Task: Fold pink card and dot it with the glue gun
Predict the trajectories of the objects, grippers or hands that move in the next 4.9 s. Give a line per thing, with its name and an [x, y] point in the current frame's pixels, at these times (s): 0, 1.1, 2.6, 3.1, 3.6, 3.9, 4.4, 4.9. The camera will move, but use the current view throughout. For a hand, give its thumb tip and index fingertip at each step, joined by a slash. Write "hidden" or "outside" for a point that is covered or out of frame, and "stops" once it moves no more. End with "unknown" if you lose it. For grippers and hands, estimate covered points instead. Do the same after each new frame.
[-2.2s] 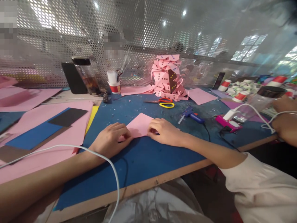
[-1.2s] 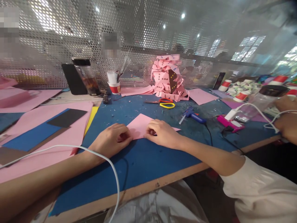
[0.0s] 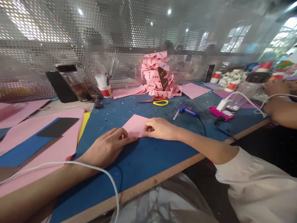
right hand: [143, 135]/[147, 134] [150, 133]/[153, 133] [154, 133]/[155, 131] [158, 131]/[159, 131] [161, 129]/[162, 129] [163, 128]/[163, 129] [164, 128]/[164, 128] [166, 127]/[166, 127]

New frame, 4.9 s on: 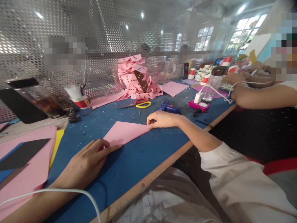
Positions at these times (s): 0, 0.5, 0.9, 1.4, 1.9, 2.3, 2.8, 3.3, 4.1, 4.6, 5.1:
pink triangular card: [123, 133] [123, 133] [120, 136] [120, 136] [119, 136] [114, 137] stops
left hand: [106, 152]/[120, 146] [105, 153]/[118, 146] [100, 158]/[114, 150] [101, 160]/[115, 149] [101, 159]/[115, 149] [100, 157]/[116, 150] [102, 155]/[112, 150] [102, 155]/[108, 155] [101, 155]/[109, 155] [103, 156]/[107, 156] [101, 158]/[101, 160]
right hand: [150, 128]/[150, 128] [150, 127]/[151, 128] [149, 129]/[149, 130] [152, 128]/[150, 129] [150, 121]/[149, 123] [130, 138]/[130, 138] [125, 143]/[128, 140] [124, 146]/[128, 141] [126, 146]/[128, 141] [128, 143]/[129, 141] [126, 144]/[128, 143]

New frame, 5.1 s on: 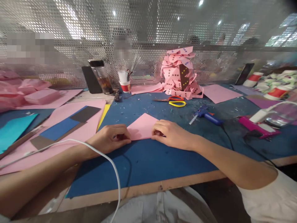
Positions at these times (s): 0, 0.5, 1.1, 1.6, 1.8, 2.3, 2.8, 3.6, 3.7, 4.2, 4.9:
left hand: [130, 140]/[129, 142] [131, 139]/[129, 141] [131, 139]/[128, 141] [129, 140]/[128, 140] [127, 142]/[128, 142] [126, 140]/[127, 141] [126, 140]/[126, 141] [119, 142]/[119, 142] [117, 142]/[117, 142] [114, 142]/[114, 143] [131, 139]/[128, 141]

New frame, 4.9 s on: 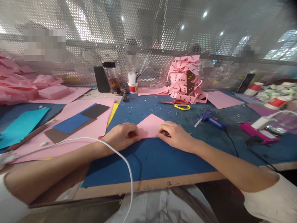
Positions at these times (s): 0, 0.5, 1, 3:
right hand: [158, 134]/[160, 136] [148, 135]/[153, 136] [151, 135]/[153, 136] unknown

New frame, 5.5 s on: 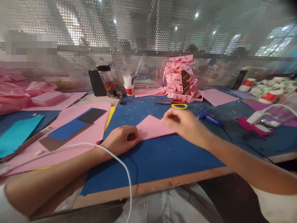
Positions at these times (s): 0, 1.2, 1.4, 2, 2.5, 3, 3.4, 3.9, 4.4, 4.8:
right hand: [158, 125]/[158, 125] [148, 135]/[152, 137] [149, 137]/[151, 136] [154, 136]/[156, 136] [154, 136]/[156, 136] [158, 135]/[160, 136] [163, 135]/[165, 136] [164, 135]/[165, 136] [165, 136]/[166, 136] [167, 136]/[169, 136]

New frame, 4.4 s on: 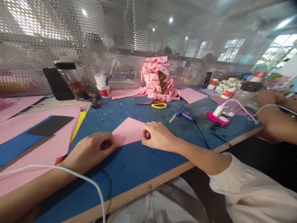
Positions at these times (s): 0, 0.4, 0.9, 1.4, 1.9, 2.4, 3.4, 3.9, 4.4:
right hand: [145, 138]/[146, 138] [147, 138]/[149, 137] [157, 135]/[158, 134] [164, 133]/[164, 133] [164, 133]/[164, 134] [164, 134]/[164, 134] [166, 134]/[167, 133] [169, 132]/[167, 132] [153, 131]/[149, 133]

